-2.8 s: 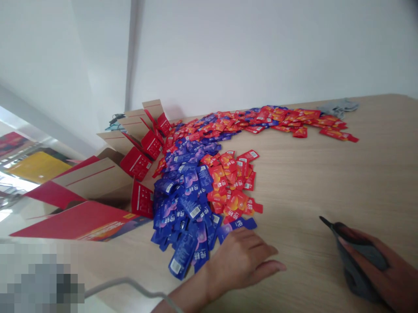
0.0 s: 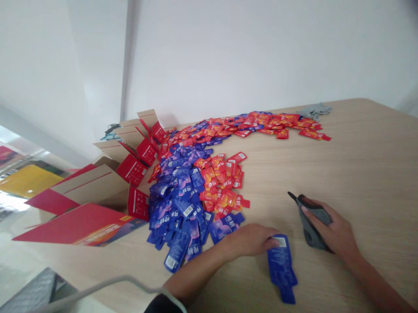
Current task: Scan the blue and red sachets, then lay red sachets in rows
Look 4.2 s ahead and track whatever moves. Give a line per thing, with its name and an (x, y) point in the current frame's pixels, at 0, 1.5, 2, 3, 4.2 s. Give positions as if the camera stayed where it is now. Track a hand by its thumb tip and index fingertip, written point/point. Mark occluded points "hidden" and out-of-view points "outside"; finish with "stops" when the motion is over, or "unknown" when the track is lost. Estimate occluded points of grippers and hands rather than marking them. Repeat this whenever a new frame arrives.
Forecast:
gray and black handheld scanner: (315, 223) (274, 292) (288, 260) (281, 266) (278, 301)
blue sachet: (281, 263) (268, 311) (278, 287) (277, 300) (276, 285)
left hand: (280, 245)/(285, 239) outside outside outside outside
right hand: (305, 210)/(306, 201) (275, 289)/(259, 271) (285, 262)/(276, 239) (275, 269)/(265, 250) outside/(265, 285)

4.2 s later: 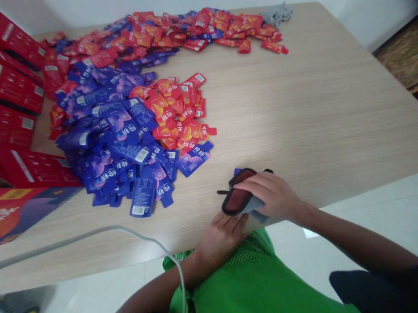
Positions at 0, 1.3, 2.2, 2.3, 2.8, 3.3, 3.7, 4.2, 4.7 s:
gray and black handheld scanner: (247, 194) (266, 141) (271, 143) (270, 143) (273, 144) (245, 180) (249, 153) (239, 189) (243, 180)
blue sachet: (240, 187) (244, 190) (243, 188) (242, 186) (241, 183) (238, 196) (240, 183) (240, 180) (237, 199)
left hand: (250, 234)/(248, 216) (259, 240)/(250, 212) (240, 209)/(241, 190) (237, 206)/(242, 189) (230, 204)/(231, 190) (240, 226)/(240, 209) stops
right hand: (250, 200)/(237, 188) (262, 139)/(259, 123) (264, 138)/(265, 126) (264, 138)/(265, 126) (265, 138)/(264, 126) (246, 185)/(235, 172) (247, 157)/(240, 145) (236, 194)/(226, 186) (245, 188)/(232, 175)

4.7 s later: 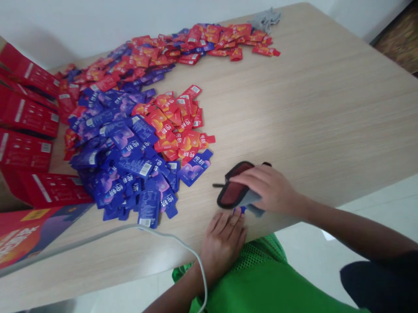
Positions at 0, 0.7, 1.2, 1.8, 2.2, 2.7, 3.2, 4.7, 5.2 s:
gray and black handheld scanner: (243, 187) (264, 140) (271, 140) (272, 145) (271, 146) (270, 147) (270, 148) hidden hidden
blue sachet: (241, 206) (244, 189) (245, 186) (135, 157) (94, 158) (95, 155) (97, 157) (104, 152) (104, 152)
left hand: (244, 232)/(246, 219) (253, 209)/(244, 192) (251, 200)/(242, 184) (124, 162)/(123, 153) (99, 158)/(97, 153) (107, 158)/(103, 152) (114, 163)/(109, 158) (107, 119)/(101, 115) (73, 91)/(68, 95)
right hand: (246, 194)/(231, 183) (263, 138)/(260, 121) (266, 133)/(266, 124) (265, 137)/(265, 128) (264, 139)/(265, 131) (263, 140)/(263, 133) (263, 141)/(263, 134) unknown

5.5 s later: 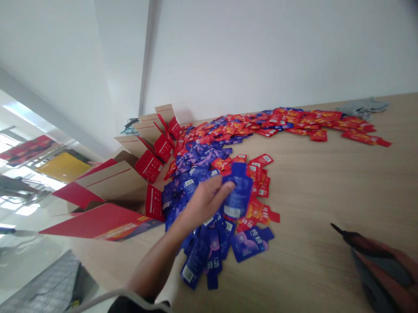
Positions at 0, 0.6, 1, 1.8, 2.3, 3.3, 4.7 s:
gray and black handheld scanner: hidden (381, 274) (378, 274) outside outside (314, 282) (319, 263)
blue sachet: (237, 193) outside outside outside outside outside outside
left hand: (231, 183)/(219, 195) outside/(292, 308) outside outside outside outside outside

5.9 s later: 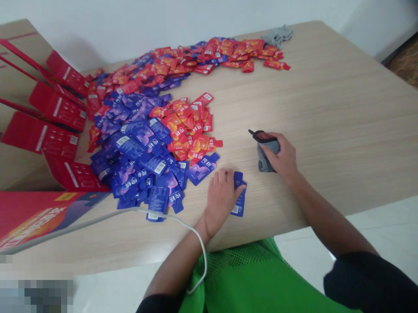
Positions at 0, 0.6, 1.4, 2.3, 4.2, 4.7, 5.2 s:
gray and black handheld scanner: (267, 150) (266, 152) (239, 212) (240, 181) hidden hidden (268, 157)
blue sachet: (238, 195) (245, 196) (241, 191) (237, 201) (120, 142) (125, 148) (127, 154)
left hand: (244, 185)/(234, 171) (248, 197)/(252, 194) (243, 241)/(243, 230) (244, 240)/(245, 226) (132, 145)/(136, 144) (143, 154)/(139, 147) (157, 165)/(148, 154)
right hand: (262, 146)/(265, 135) (261, 147)/(262, 136) (237, 211)/(226, 205) (240, 185)/(232, 176) unknown

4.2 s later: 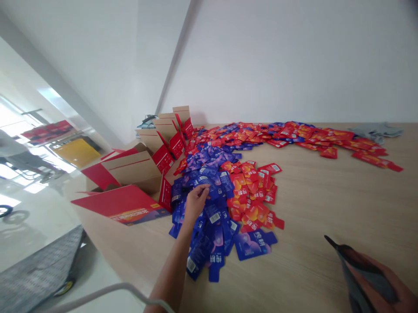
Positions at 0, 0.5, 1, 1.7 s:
blue sachet: (204, 183) (204, 187) (202, 191) (204, 191)
left hand: (209, 188)/(210, 186) (212, 197)/(210, 189) (216, 210)/(213, 197) (224, 222)/(226, 213)

